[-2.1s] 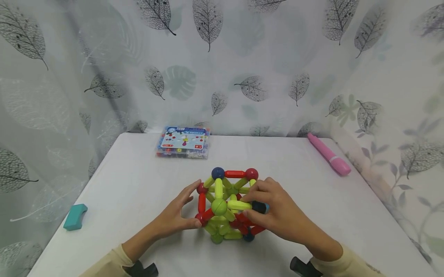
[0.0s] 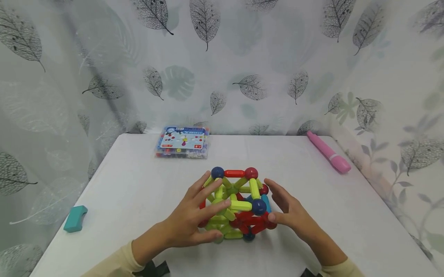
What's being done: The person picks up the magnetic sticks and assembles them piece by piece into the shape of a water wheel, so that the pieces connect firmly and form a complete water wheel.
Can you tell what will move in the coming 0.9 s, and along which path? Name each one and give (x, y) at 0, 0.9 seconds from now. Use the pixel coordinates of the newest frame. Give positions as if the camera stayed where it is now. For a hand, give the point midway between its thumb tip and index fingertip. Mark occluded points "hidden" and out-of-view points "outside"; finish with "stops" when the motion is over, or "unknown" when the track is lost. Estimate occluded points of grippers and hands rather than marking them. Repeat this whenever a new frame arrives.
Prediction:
left hand: (229, 218) (234, 206)

